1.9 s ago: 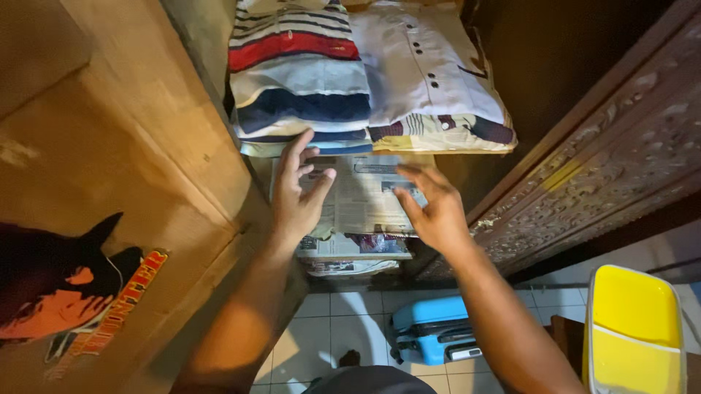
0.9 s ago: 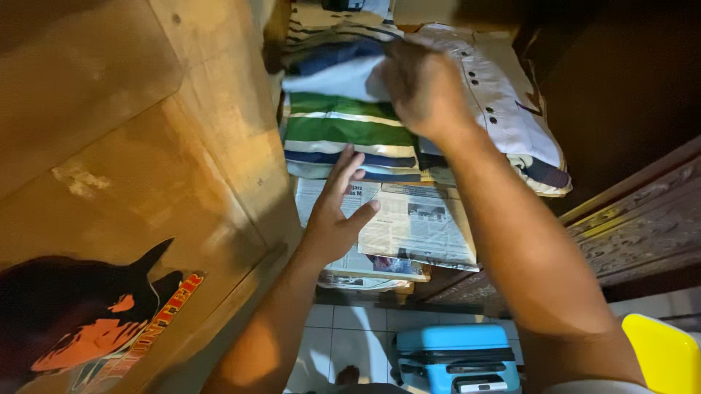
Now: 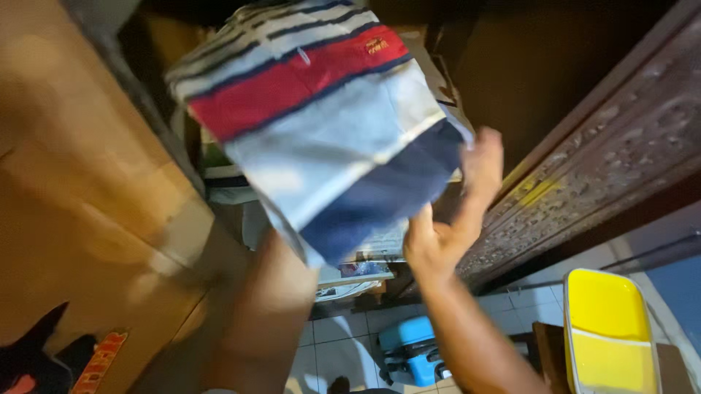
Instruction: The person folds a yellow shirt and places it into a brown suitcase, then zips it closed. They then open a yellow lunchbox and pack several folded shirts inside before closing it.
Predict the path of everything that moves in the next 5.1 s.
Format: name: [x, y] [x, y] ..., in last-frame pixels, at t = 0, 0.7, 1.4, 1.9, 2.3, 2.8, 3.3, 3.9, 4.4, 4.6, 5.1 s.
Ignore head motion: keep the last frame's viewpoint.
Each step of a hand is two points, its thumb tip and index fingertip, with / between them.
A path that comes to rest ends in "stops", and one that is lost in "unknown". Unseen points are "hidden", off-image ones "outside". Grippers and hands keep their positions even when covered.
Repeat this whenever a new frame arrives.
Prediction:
red, white and navy striped polo shirt: [318, 109] [561, 292] outside outside outside outside outside outside stops
left hand: [294, 108]/[338, 107] [455, 218]/[478, 210] [591, 378]/[599, 389] [581, 392]/[573, 378] outside outside outside outside [505, 360]/[509, 312] [466, 346]/[461, 297] [443, 336]/[419, 294]
right hand: [414, 188]/[448, 153] outside/[613, 366] outside outside outside outside outside outside outside outside/[573, 388] [511, 376]/[521, 344]

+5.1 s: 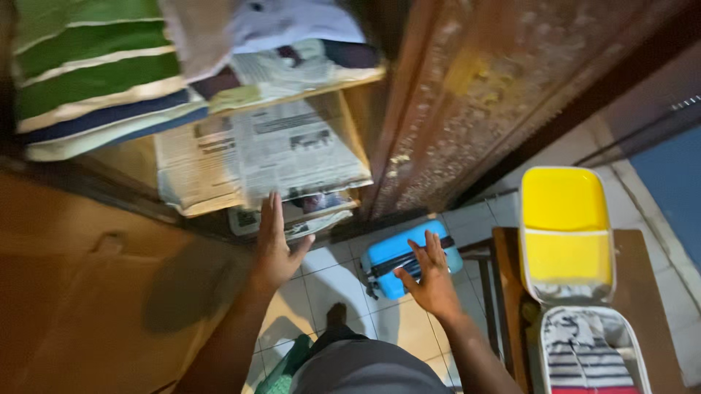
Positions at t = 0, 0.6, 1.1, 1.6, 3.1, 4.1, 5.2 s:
green striped polo shirt with navy collar: [93, 53] [93, 53] [93, 53] [93, 53] outside [390, 171] [601, 379]
white buttoned shirt bundled with plaid cloth: [274, 27] [274, 27] outside outside outside outside hidden
left hand: [312, 234]/[276, 193] [163, 105]/[128, 67] [160, 105]/[125, 67] [173, 113]/[141, 78] outside [304, 122]/[391, 73] [577, 280]/[582, 293]
right hand: [398, 272]/[411, 243] [317, 105]/[315, 75] outside [288, 56]/[264, 1] outside [516, 297]/[512, 265] outside

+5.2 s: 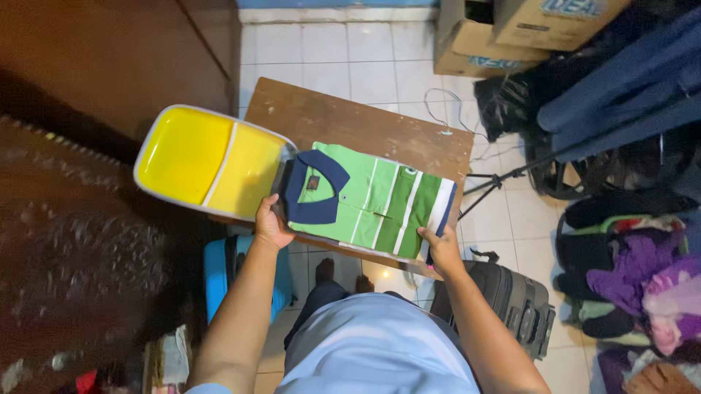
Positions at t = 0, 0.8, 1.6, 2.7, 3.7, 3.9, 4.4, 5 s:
green striped polo shirt with navy collar: [367, 205] [367, 193] [361, 188] [360, 191] [360, 182] [370, 195] stops
left hand: [276, 194]/[295, 186] [303, 175]/[304, 172] [311, 182]/[299, 160] [326, 223]/[335, 164] [348, 227]/[316, 178] [339, 241]/[293, 202] [261, 310]/[193, 310] outside
right hand: [420, 232]/[419, 222] [417, 217]/[421, 209] [418, 209]/[432, 194] [396, 239]/[403, 183] [384, 196]/[409, 172] [386, 190]/[408, 169] [333, 243]/[334, 207] outside/[111, 389]

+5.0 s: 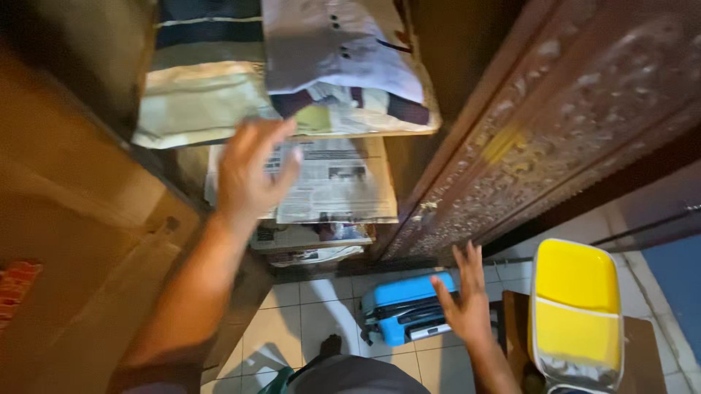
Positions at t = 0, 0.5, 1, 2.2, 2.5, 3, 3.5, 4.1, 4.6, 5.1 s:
blue color-block polo shirt: [206, 68] [206, 68] [202, 13] [327, 128] [422, 202] [540, 366] outside outside outside outside
left hand: [298, 154]/[288, 122] [230, 62]/[230, 44] [183, 105]/[193, 94] [259, 70]/[323, 46] [310, 143]/[368, 108] [479, 271]/[492, 268] [582, 369]/[585, 376] [552, 371]/[525, 361] outside outside/[617, 386]
right hand: [434, 280]/[456, 251] [278, 146]/[272, 129] [257, 67]/[269, 53] [452, 208]/[448, 177] [489, 313]/[507, 289] outside outside outside outside outside

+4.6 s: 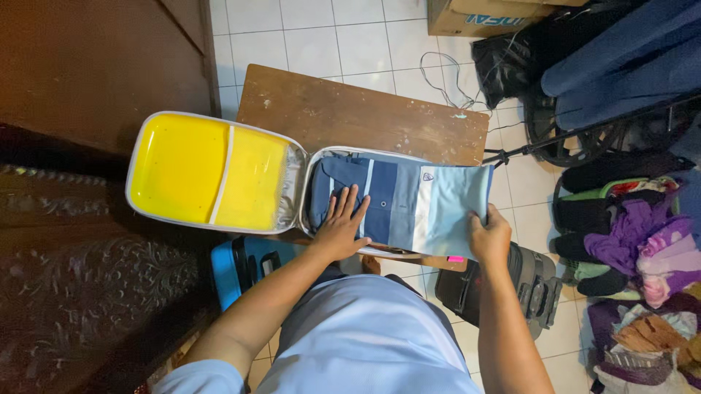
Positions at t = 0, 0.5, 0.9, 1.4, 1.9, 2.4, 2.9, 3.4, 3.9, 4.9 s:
blue color-block polo shirt: [394, 205] [382, 200] [365, 191] [365, 198] [367, 199] [368, 197] [374, 209] stops
left hand: [370, 241]/[367, 196] [346, 199]/[334, 173] [336, 187]/[331, 176] [354, 212]/[348, 165] [345, 237]/[359, 169] [329, 235]/[341, 164] [337, 256]/[287, 216] [282, 341]/[215, 354] outside outside
right hand: [472, 213]/[474, 208] [411, 201]/[422, 181] [337, 220]/[340, 198] [355, 218]/[373, 172] [380, 243]/[386, 174] [376, 240]/[385, 171] [384, 251]/[395, 190] [349, 284]/[334, 242] outside outside

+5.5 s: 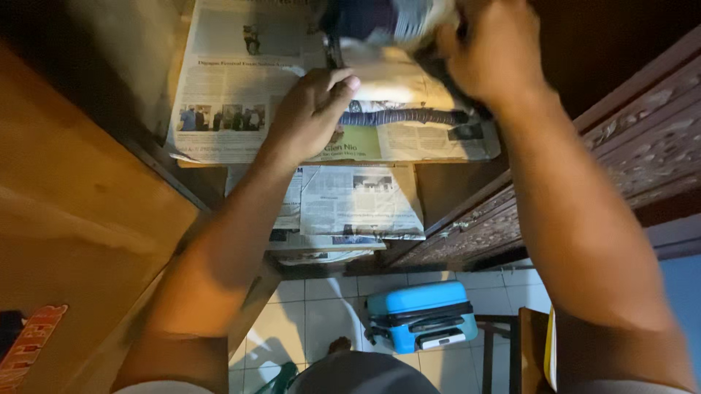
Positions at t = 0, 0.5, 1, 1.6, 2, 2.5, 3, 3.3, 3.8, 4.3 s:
white buttoned shirt bundled with plaid cloth: [389, 22] [382, 37] [374, 54] [411, 183] [453, 251] [595, 374] outside outside outside outside
left hand: [348, 92]/[348, 85] [379, 89]/[367, 51] [394, 30]/[448, 34] [452, 112]/[501, 112] [531, 203]/[574, 214] [637, 327]/[670, 352] [655, 368]/[673, 393] [610, 360]/[607, 376] [615, 390]/[606, 390] [617, 387]/[605, 387]

